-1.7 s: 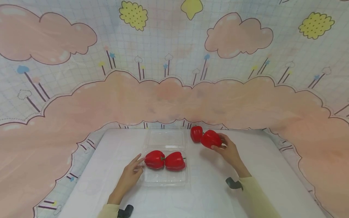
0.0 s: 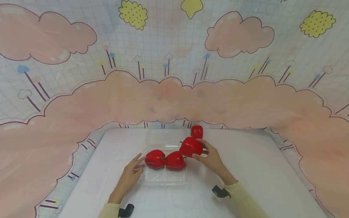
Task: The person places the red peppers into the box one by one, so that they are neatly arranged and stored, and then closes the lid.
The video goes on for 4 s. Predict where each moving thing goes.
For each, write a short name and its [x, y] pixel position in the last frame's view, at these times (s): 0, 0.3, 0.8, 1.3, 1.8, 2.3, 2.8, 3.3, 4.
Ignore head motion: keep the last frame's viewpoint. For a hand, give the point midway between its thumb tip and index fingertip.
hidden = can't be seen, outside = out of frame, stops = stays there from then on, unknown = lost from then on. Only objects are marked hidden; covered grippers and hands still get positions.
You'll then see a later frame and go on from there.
red bell pepper: [191, 147] [189, 149] [182, 152] [177, 158] [171, 162] [165, 165] [161, 167] [158, 169] [155, 171]
right hand: [190, 148] [187, 149] [181, 151] [176, 156] [169, 162] [164, 165] [160, 166] [158, 168] [154, 170]

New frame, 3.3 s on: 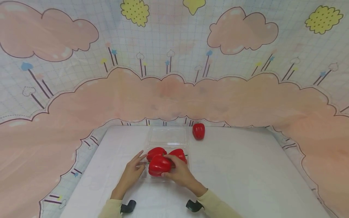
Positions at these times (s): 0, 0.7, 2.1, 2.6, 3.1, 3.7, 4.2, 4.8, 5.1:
right hand: [159, 165] [156, 167] [153, 169] stops

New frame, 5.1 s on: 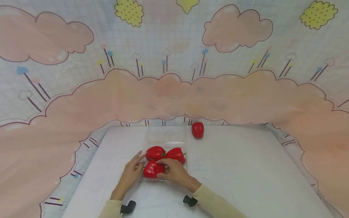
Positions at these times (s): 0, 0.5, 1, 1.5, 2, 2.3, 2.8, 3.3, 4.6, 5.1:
right hand: [154, 169] [156, 164] [164, 156] [174, 147] [186, 137] [191, 134] [196, 129] [197, 127] stops

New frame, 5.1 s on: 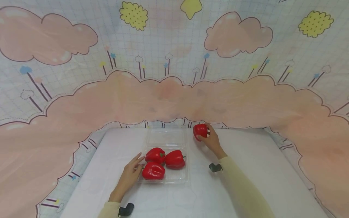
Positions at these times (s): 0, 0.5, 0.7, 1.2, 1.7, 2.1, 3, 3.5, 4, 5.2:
red bell pepper: [201, 132] [200, 134] [199, 135] [197, 139] [192, 146] [187, 152] [177, 164] [177, 167] [176, 168] [175, 170]
right hand: [198, 130] [197, 132] [197, 133] [194, 137] [190, 144] [184, 150] [174, 163] [173, 168] [172, 168] [171, 171]

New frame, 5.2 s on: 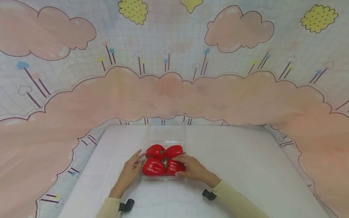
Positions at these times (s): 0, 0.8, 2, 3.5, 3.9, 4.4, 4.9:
right hand: [171, 167] [172, 165] [185, 140] [184, 132] [183, 132] [184, 132] [185, 130]

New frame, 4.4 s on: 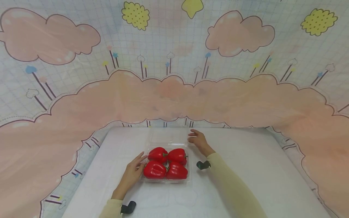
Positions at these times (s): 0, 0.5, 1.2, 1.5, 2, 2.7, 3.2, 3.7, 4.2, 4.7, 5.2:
left hand: [142, 160] [143, 160] [143, 160] [138, 152] [136, 136] [138, 118] [140, 116] [140, 118] [139, 122] [139, 126] [139, 132]
right hand: [186, 134] [186, 133] [186, 133] [186, 134] [187, 135] [187, 137] [187, 137] [187, 129] [188, 121] [188, 127] [188, 133]

